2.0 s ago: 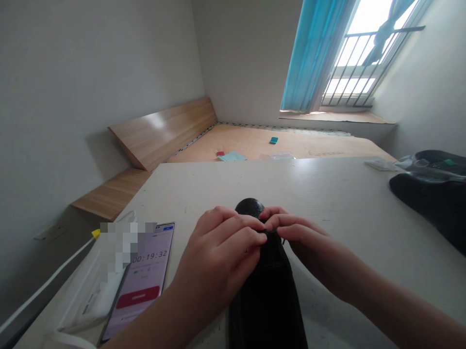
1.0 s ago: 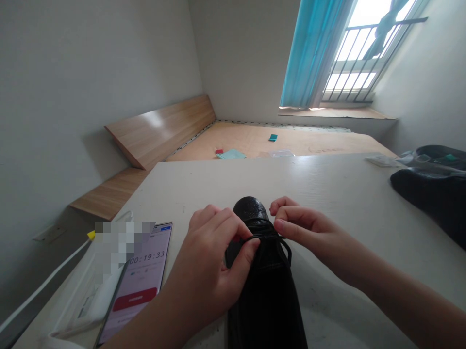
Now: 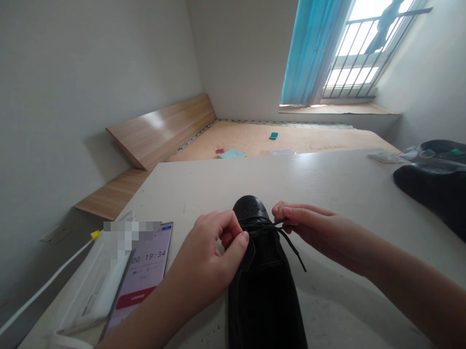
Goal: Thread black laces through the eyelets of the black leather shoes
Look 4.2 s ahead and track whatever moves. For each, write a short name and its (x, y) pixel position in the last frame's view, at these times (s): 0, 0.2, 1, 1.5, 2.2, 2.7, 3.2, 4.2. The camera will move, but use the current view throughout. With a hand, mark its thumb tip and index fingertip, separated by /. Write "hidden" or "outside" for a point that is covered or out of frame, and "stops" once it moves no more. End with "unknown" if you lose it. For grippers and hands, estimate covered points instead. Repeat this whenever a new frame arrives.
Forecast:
black leather shoe: (264, 279) (264, 279) (264, 279) (264, 279) (264, 279) (264, 279) (264, 279) (260, 291)
left hand: (242, 233)/(234, 247) (244, 231)/(242, 238) (256, 234)/(252, 245) (257, 234)/(254, 244) (250, 232)/(245, 252) (249, 228)/(240, 254) (246, 228)/(234, 255) (251, 238)/(234, 268)
right hand: (279, 209)/(275, 225) (282, 205)/(289, 215) (267, 248)/(267, 252) (279, 272)/(279, 273) (265, 221)/(268, 235) (270, 212)/(265, 218) (275, 213)/(270, 224) unknown

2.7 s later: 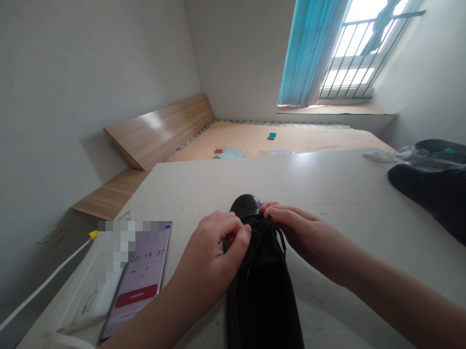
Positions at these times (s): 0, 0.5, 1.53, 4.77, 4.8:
left hand: (247, 225)/(238, 250) (243, 225)/(232, 251) (249, 234)/(232, 264) (241, 250)/(242, 228) (240, 248)/(243, 229)

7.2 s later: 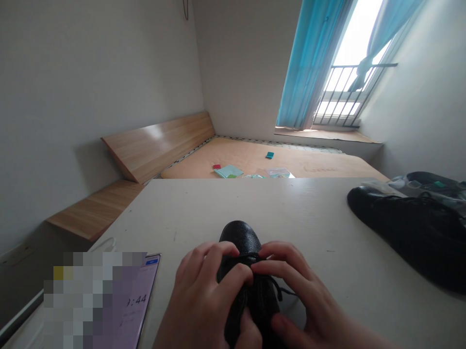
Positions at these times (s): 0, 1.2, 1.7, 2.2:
black leather shoe: (258, 301) (254, 295) (246, 279) (261, 309)
left hand: (232, 307)/(249, 284) (232, 276)/(246, 272) (243, 281)/(245, 281) unknown

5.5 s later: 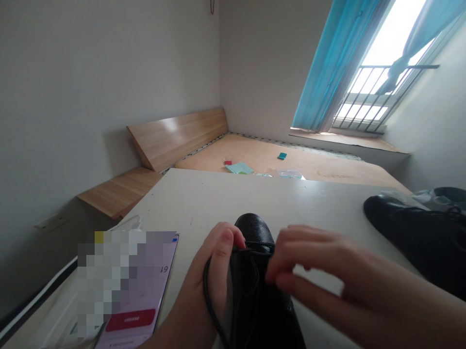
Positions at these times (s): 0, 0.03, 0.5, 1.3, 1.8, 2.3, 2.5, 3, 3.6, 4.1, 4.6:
black leather shoe: (262, 296) (262, 296) (261, 293) (276, 300) (266, 295) (265, 295) (264, 295) (265, 295) (265, 302) (272, 307) (271, 288)
black shoelace: (252, 250) (252, 249) (269, 230) (279, 259) (279, 240) (287, 232) (295, 207) (298, 218) (233, 231) (247, 251) (269, 219)
left hand: (228, 228)/(241, 254) (227, 226)/(242, 251) (231, 225)/(250, 244) (259, 273)/(284, 271) (250, 250)/(258, 259) (233, 250)/(242, 245) (234, 247)/(236, 252) (240, 242)/(240, 260) (227, 236)/(248, 237) (245, 261)/(268, 256) (252, 285)/(256, 231)
right hand: (268, 284)/(268, 300) (268, 266)/(266, 280) (290, 227)/(297, 237) (269, 243)/(270, 248) (295, 208)/(296, 239) (291, 230)/(312, 237) (312, 179)/(314, 191) (320, 180)/(334, 193) (245, 259)/(232, 251) (246, 246)/(235, 259) (262, 205)/(258, 223)

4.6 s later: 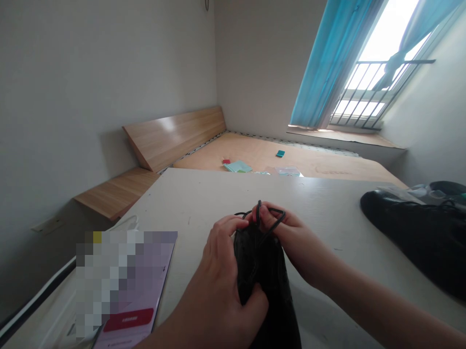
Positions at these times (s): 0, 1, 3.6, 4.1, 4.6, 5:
black leather shoe: (267, 283) (262, 266) (256, 311) (266, 347) (273, 305) (269, 325)
black shoelace: (265, 215) (320, 245) stops
black insole: hidden hidden hidden (312, 265) (325, 155) (292, 251)
left hand: (248, 281)/(252, 227) (252, 253)/(254, 245) (230, 255)/(251, 242) (230, 256)/(250, 247) (241, 278)/(275, 257) (243, 274)/(270, 287)
right hand: (258, 201)/(254, 220) (252, 347)/outside (259, 288)/(234, 278) (318, 200)/(332, 214) (377, 129)/(383, 138) (292, 206)/(290, 218)

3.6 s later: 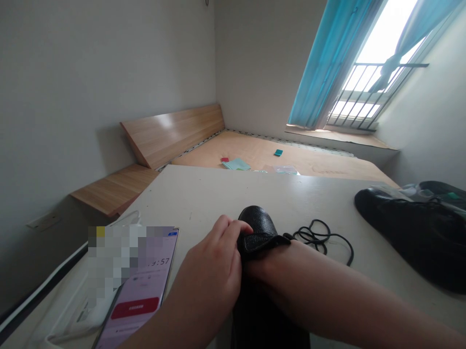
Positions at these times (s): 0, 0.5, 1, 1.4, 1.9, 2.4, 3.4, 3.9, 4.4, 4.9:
black leather shoe: (258, 296) (268, 325) (274, 289) (270, 306) (271, 306) (288, 296) (287, 291) stops
black shoelace: (317, 238) (317, 238) (317, 238) (317, 238) (317, 238) (317, 238) (289, 211) (302, 168) (291, 221) (287, 200)
black insole: hidden (311, 248) (323, 152) (293, 237) (264, 263) (267, 267) stops
left hand: (233, 246)/(252, 234) (233, 247)/(251, 239) (244, 266)/(275, 247) (246, 262)/(271, 274) (239, 245)/(250, 266) (247, 249)/(238, 269) (245, 253)/(253, 254) (245, 253)/(254, 257) (246, 252)/(255, 258) (247, 250)/(256, 255)
right hand: (260, 276)/(236, 268) (317, 192)/(329, 205) (371, 129)/(376, 137) (294, 198)/(291, 209) (290, 285)/(278, 288) (291, 219)/(278, 220) (281, 196)/(282, 195) (309, 169)/(309, 161) (295, 242)/(279, 219) (281, 181)/(281, 188)

